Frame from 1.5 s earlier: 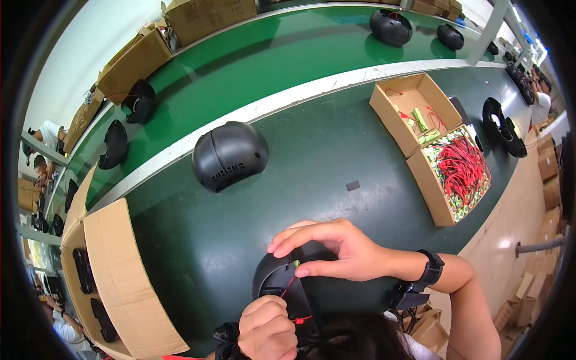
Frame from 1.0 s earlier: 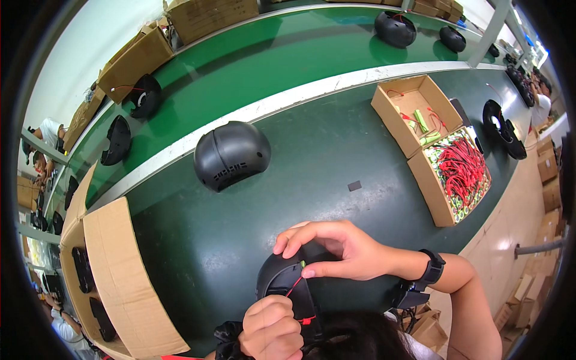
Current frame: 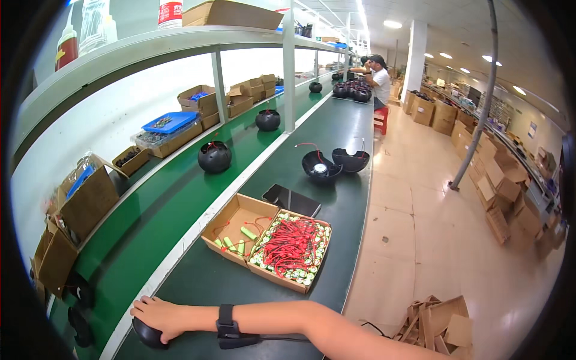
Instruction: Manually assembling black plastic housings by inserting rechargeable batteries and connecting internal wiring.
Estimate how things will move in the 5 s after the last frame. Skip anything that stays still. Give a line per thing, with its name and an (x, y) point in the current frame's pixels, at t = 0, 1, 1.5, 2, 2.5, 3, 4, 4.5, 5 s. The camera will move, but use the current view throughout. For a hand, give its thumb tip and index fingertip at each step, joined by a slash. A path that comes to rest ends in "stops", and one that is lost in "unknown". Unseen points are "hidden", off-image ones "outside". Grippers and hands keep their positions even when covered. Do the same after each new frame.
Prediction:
black housing half with wires: outside outside outside outside outside outside outside outside (122, 259)
black housing cover half: (149, 329) (239, 352) outside (227, 358) (225, 359) (224, 357) (219, 354) (194, 357) (130, 249)
right hand: (171, 340)/(135, 310) outside/(210, 329) (229, 354)/(202, 340) (225, 349)/(202, 340) (222, 346)/(200, 337) (218, 343)/(198, 333) (228, 353)/(198, 317) outside/(189, 342) (137, 275)/(135, 232)

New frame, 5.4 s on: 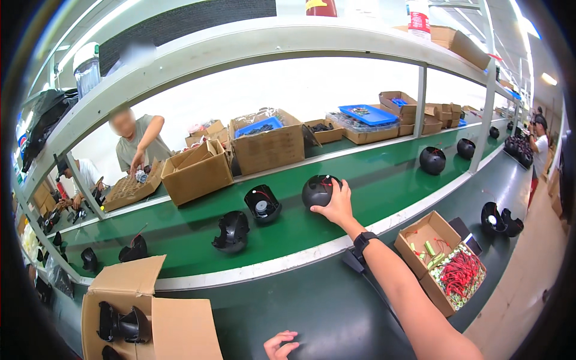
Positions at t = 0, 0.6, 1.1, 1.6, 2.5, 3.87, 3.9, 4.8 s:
black housing half with wires: (312, 193) (372, 199) stops
black housing cover half: (329, 192) (352, 186) stops
black housing half with speaker: (263, 203) (268, 202) (291, 295) (311, 342) (312, 340) (340, 337) (339, 338) (326, 343)
left hand: outside/(297, 343) (316, 357)/(300, 343) (311, 358)/(294, 340) (303, 343)/(289, 326) (324, 351)/(319, 343) (333, 355)/(334, 353) (333, 355)/(333, 352) (326, 359)/(325, 359)
right hand: (314, 210)/(335, 179) (288, 216)/(282, 208) (281, 271)/(304, 277) (338, 347)/(330, 335) (351, 339)/(349, 335) (425, 232)/(429, 228) (426, 233)/(431, 229) (365, 321)/(369, 313)

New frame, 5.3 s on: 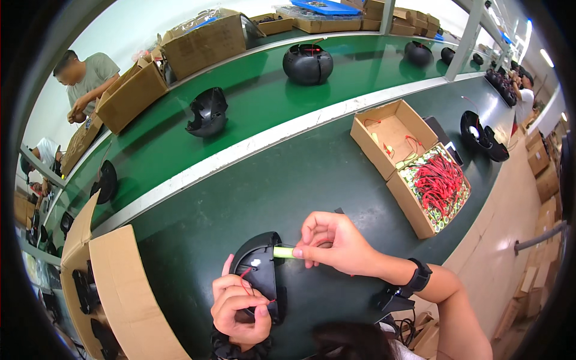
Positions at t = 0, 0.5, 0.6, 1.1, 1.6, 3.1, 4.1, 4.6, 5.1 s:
black housing half with speaker: (258, 276) (266, 277) (264, 276) (268, 277) (264, 279) (278, 282) (274, 288) stops
green battery with red lead: (286, 253) (289, 257) (289, 256) (294, 256) (294, 262) hidden (298, 268) stops
left hand: (264, 299)/(260, 299) (278, 305)/(275, 304) (274, 304)/(272, 302) (279, 303)/(277, 304) (268, 304)/(266, 307) (300, 314)/(292, 317) (293, 318)/(289, 315) (297, 318)/(294, 317) (302, 319)/(299, 316)
right hand: (296, 252)/(307, 244) (290, 254)/(289, 253) (293, 252)/(287, 249) (299, 258)/(295, 243) (305, 265)/(288, 239) (295, 309)/(278, 307) (301, 275)/(286, 251) (306, 281)/(296, 259) (302, 279)/(291, 258)

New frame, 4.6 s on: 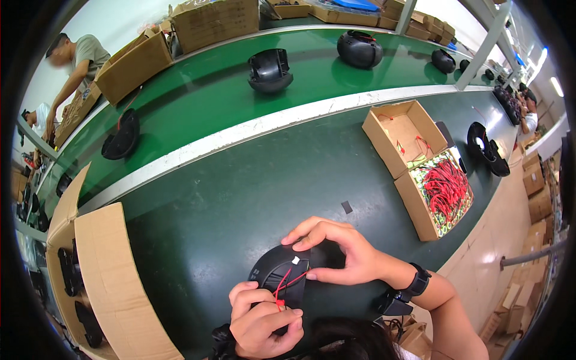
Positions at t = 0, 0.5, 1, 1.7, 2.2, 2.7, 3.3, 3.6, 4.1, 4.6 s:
black housing half with speaker: (280, 283) (279, 282) (277, 282) (274, 280) (272, 276) (270, 272) (261, 272) stops
black housing cover half: (270, 71) (270, 71) (270, 71) (270, 71) (295, 64) (313, 146) (313, 262) (320, 299) (328, 273) (311, 278)
green battery with red lead: (308, 266) (305, 264) (304, 264) (302, 263) (298, 257) (293, 251) (276, 247) (284, 244) (286, 243) hidden
left hand: (296, 315)/(294, 313) (300, 315)/(299, 313) (300, 314)/(301, 312) (294, 310)/(292, 309) (296, 305)/(292, 309) (291, 295)/(288, 299) (273, 291)/(272, 293) (288, 291)/(283, 293) (292, 293)/(290, 293) (290, 297)/(289, 296)
right hand: (308, 276)/(301, 252) (305, 273)/(295, 251) (307, 270)/(296, 247) (304, 269)/(292, 243) (301, 72)/(325, 81) (331, 96)/(328, 89) (335, 239)/(331, 195) (334, 329)/(342, 277) (335, 273)/(336, 227) (324, 255)/(308, 216)

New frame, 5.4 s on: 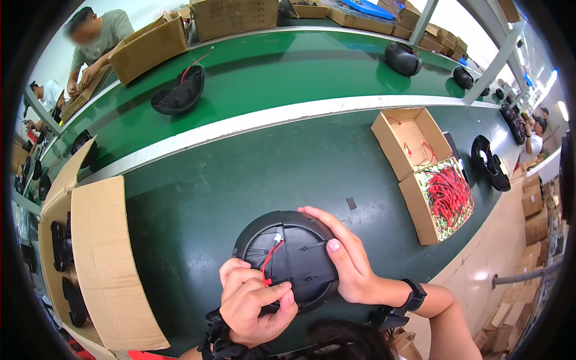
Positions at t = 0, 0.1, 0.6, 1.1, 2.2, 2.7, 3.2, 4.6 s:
black housing half with speaker: (261, 256) (262, 256) (263, 256) (262, 258) (273, 270) (270, 118) (294, 68) (322, 61)
black housing cover half: (311, 260) (312, 261) (313, 258) (313, 260) (313, 288) (305, 121) (315, 68) (344, 63)
black housing half with speaker: (179, 92) (179, 92) (179, 92) (179, 92) (179, 92) (179, 92) (179, 92) (188, 232)
left hand: (287, 290)/(287, 287) (288, 291)/(287, 288) (287, 291)/(285, 292) (292, 300)/(288, 301) (253, 318)/(271, 293) (202, 252)/(208, 222) (209, 253)/(224, 229) (204, 268)/(203, 227)
right hand: (328, 241)/(310, 210) (329, 242)/(312, 210) (331, 239)/(311, 211) (330, 240)/(309, 211) (334, 310)/(274, 233) (292, 166)/(308, 72) (287, 78)/(331, 51) (260, 190)/(262, 191)

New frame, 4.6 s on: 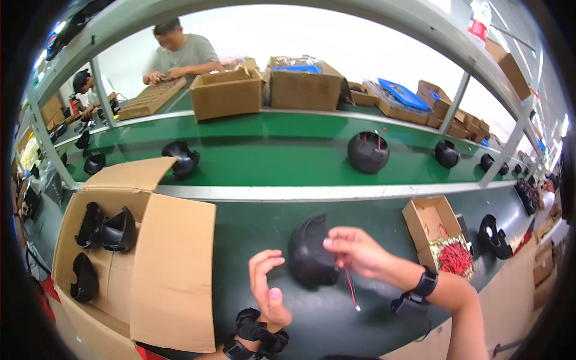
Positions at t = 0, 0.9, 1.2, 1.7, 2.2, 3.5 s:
black housing half with speaker: (312, 252) (336, 279) (358, 278) (354, 282) (343, 283) (354, 289)
left hand: (281, 287)/(281, 259) (323, 303)/(327, 287) (340, 318)/(340, 288) (342, 337)/(325, 256) (340, 327)/(335, 258) (338, 331)/(346, 301)
right hand: (325, 242)/(326, 243) (356, 305)/(355, 298) (351, 296)/(359, 289) (360, 297)/(357, 295) (352, 308)/(359, 301) (429, 216)/(426, 212)

